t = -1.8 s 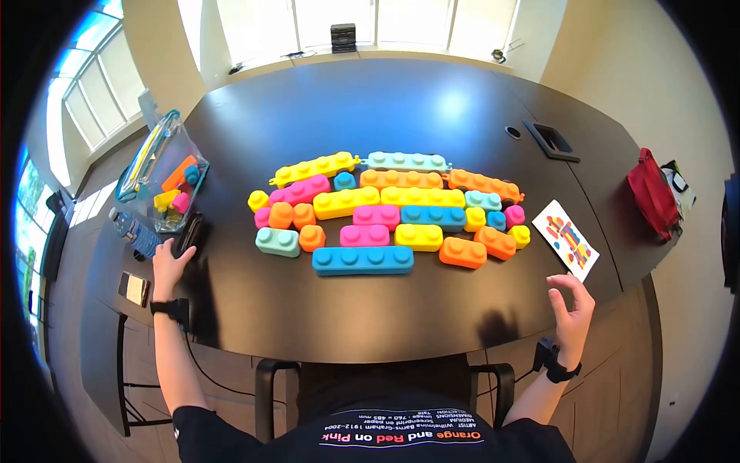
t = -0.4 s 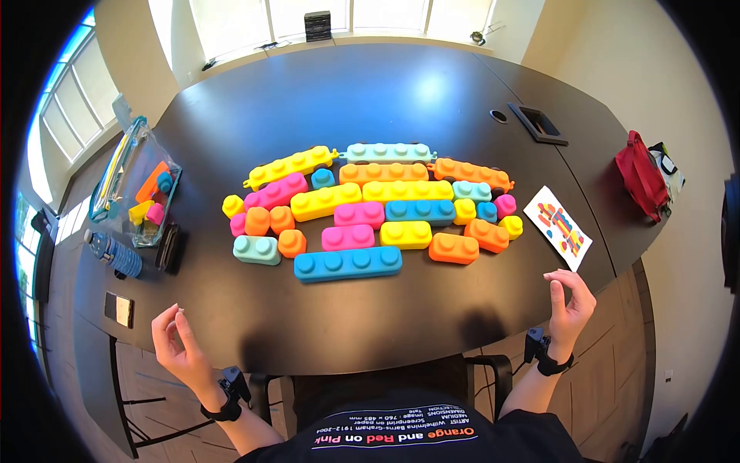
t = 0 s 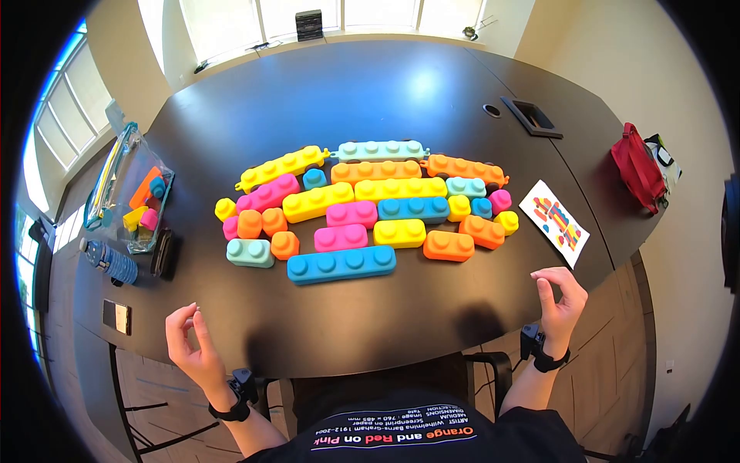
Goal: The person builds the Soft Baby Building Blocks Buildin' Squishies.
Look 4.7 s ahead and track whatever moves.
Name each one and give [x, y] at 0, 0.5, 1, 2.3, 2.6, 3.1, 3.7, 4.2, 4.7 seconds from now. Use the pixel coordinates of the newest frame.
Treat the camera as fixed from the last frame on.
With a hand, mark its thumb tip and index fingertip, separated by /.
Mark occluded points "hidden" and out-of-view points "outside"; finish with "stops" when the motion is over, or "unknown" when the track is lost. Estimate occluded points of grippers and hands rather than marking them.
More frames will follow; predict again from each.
yellow wheeled wagon base: [282, 167] [282, 167] [282, 167] [369, 296] [378, 295] [381, 290] [377, 289] stops
pink one-stud block: [231, 228] [231, 228] [231, 228] [231, 228] [231, 228] [231, 228] [231, 228] [230, 223] [279, 252]
left hand: [193, 310]/[192, 304] [194, 311]/[193, 306] [197, 174]/[196, 158] [337, 318]/[347, 281] [350, 318]/[356, 282] [351, 311]/[353, 278] [310, 270]/[307, 240] [233, 228]/[227, 215] [280, 261]/[274, 234]
right hand: [537, 274]/[539, 273] [532, 274]/[535, 273] [521, 267]/[526, 261] [440, 293]/[440, 269] [421, 295]/[417, 279] stops

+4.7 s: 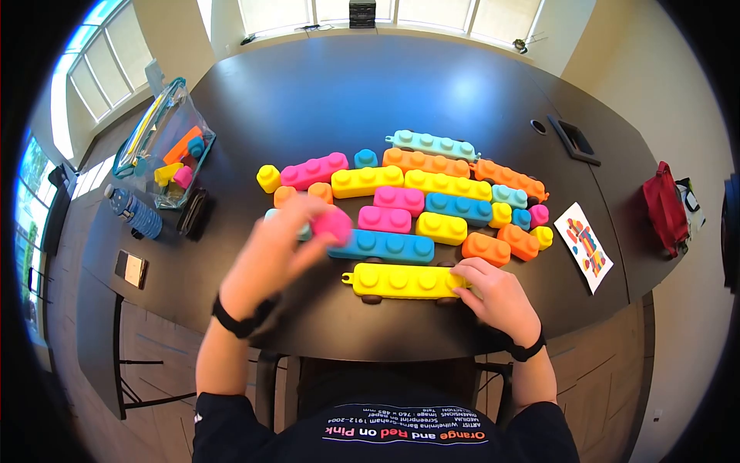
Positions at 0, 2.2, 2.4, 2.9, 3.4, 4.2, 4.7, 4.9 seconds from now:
yellow wheeled wagon base: [409, 281] [415, 283] [415, 284] [420, 283] [413, 295] stops
pink one-stud block: [332, 227] [373, 277] [373, 277] [373, 277] [374, 276] stops
pink three-stud block: [313, 170] [316, 170] [316, 169] [425, 243] [431, 277] stops
left hand: [329, 236]/[330, 208] [291, 173]/[285, 164] [292, 170]/[285, 161] [388, 243]/[389, 217] [374, 285]/[377, 257] [372, 286]/[376, 263] [377, 285]/[378, 262] [379, 285]/[380, 262]
right hand: [458, 288]/[458, 272] [460, 291]/[462, 275] [461, 292]/[461, 274] [459, 269]/[469, 223] [456, 291]/[456, 259] [453, 291]/[452, 263] stops

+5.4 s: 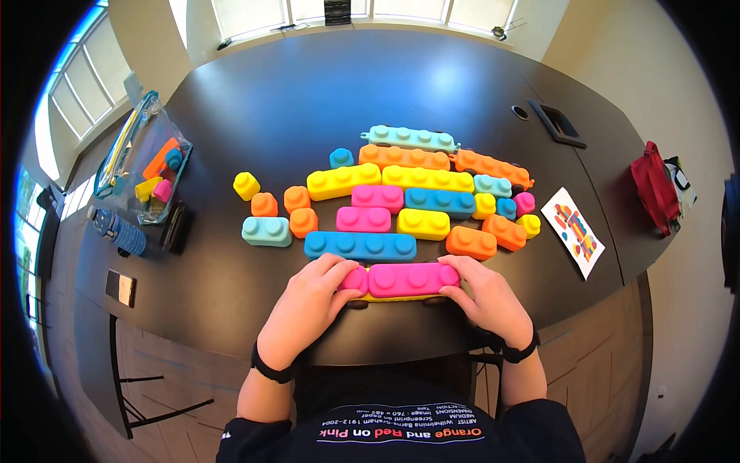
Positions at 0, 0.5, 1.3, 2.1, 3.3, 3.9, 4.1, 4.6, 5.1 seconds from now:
pink three-stud block: [413, 279] [409, 279] [412, 279] [415, 280] [406, 282] [404, 294] stops
yellow one-stud block: [245, 185] [246, 185] [373, 276] [379, 278] [374, 282] stops
mint two-stud block: [266, 231] [266, 231] [266, 231] [266, 231] [302, 221] [432, 269] [427, 274] stops
left hand: [358, 289]/[356, 265] [246, 186]/[238, 162] [368, 293]/[380, 247] [377, 294]/[388, 261] [296, 248]/[286, 205] [363, 296]/[364, 248] [355, 295]/[358, 258] [359, 292]/[360, 261] [359, 292]/[359, 264]
right hand: [443, 288]/[444, 258] [439, 288]/[441, 258] [435, 288]/[436, 259] [433, 288]/[435, 260] [433, 285]/[434, 243] [443, 285]/[445, 247] [438, 289]/[437, 253] [431, 288]/[427, 258] [440, 287]/[443, 250]

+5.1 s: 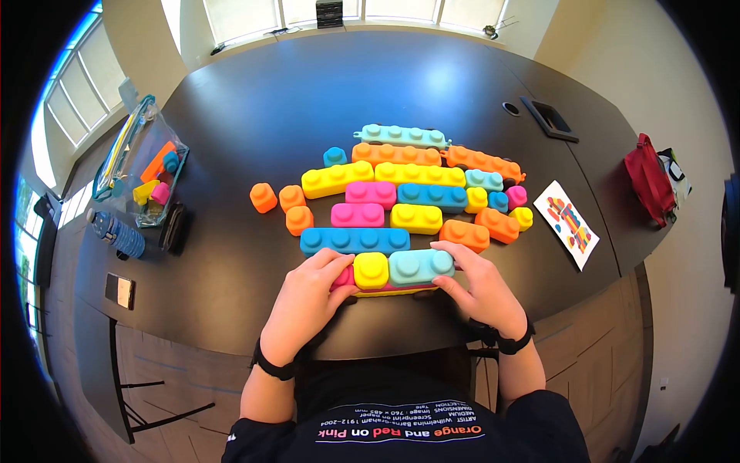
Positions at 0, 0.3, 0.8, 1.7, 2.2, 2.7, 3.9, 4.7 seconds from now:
pink one-stud block: [345, 275] [344, 275] [327, 277] stops
mint two-stud block: [421, 266] [420, 266] [419, 267] [423, 266] [425, 266] [425, 266] [411, 285] [413, 285]
orange one-stud block: [293, 198] [293, 198] [291, 196] [401, 259] [399, 264] stops
orange one-stud block: [298, 220] [298, 220] [298, 220] [298, 220] [298, 220] [299, 215] [435, 260] [438, 260]
left hand: [354, 286]/[353, 257] [354, 286]/[353, 258] [287, 207]/[293, 194] [392, 266]/[409, 238] [364, 249]/[382, 219] [296, 225]/[301, 197] [378, 278]/[386, 238] [342, 265]/[341, 219]

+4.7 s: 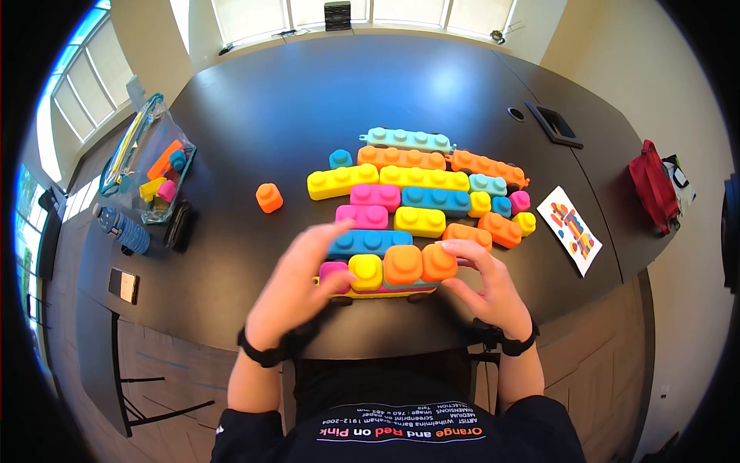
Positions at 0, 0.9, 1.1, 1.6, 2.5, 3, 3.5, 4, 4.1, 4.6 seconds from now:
yellow wheeled wagon base: [379, 296] [372, 297] [370, 297] [373, 298] [267, 214] [271, 200] stops
pink one-stud block: [333, 273] [333, 273] [333, 273] [272, 246] [210, 214] [233, 197] stops
pink three-stud block: [395, 292] [388, 292] [386, 292] [382, 295] [267, 197] [273, 186] stops
yellow one-stud block: [365, 272] [365, 272] [365, 272] [351, 276] [224, 197] [244, 180] stops
mint two-stud block: [414, 287] [408, 287] [406, 287] [400, 288] [271, 180] [280, 170] stops
orange one-stud block: [402, 265] [402, 265] [402, 265] [385, 267] [242, 164] [262, 155] stops
orange one-stud block: [439, 263] [433, 263] [430, 263] [423, 263] [272, 145] [285, 142] stops
orange one-stud block: [269, 198] [320, 213] stops
left hand: [344, 266]/[344, 220] [316, 211]/[316, 197] [328, 215]/[328, 201] [352, 300]/[354, 250] [244, 222]/[229, 187] [258, 202]/[243, 169] [257, 180]/[247, 163] [253, 206]/[242, 175] [271, 231]/[264, 207] [325, 281]/[321, 261]
right hand: [443, 280]/[445, 244] [437, 281]/[437, 244] [436, 281]/[435, 244] [429, 282]/[426, 244] [423, 291]/[422, 232] [422, 290]/[417, 242] [432, 287]/[426, 240] [512, 246]/[513, 220] [536, 205]/[537, 183] [447, 151]/[447, 140]

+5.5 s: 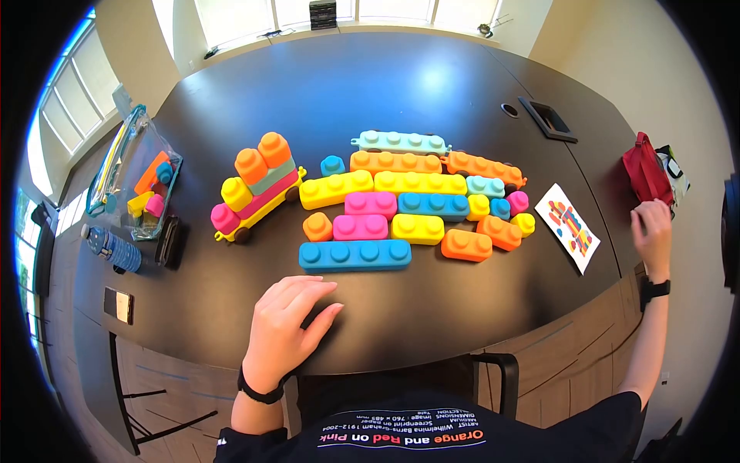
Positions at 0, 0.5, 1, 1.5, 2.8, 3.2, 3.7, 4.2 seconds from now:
mint wheeled wagon base: [401, 142] [401, 142] [398, 139] [421, 244] [402, 302] stops
orange four-stud block: [395, 162] [395, 162] [395, 162] [395, 162] [395, 162] [395, 162] [398, 157] [411, 261]
left hand: [336, 304]/[330, 286] [336, 296]/[332, 278] [334, 290]/[326, 272] [339, 296]/[327, 251] [360, 323]/[363, 292] [361, 322]/[364, 293] [359, 315]/[358, 279] [351, 285]/[345, 237]
right hand: [637, 208]/[639, 207] [480, 97]/[482, 84] [410, 146]/[402, 129] [447, 256]/[430, 217] [441, 301]/[445, 284] [446, 178]/[450, 166] [437, 150]/[440, 144] [474, 261]/[478, 238]

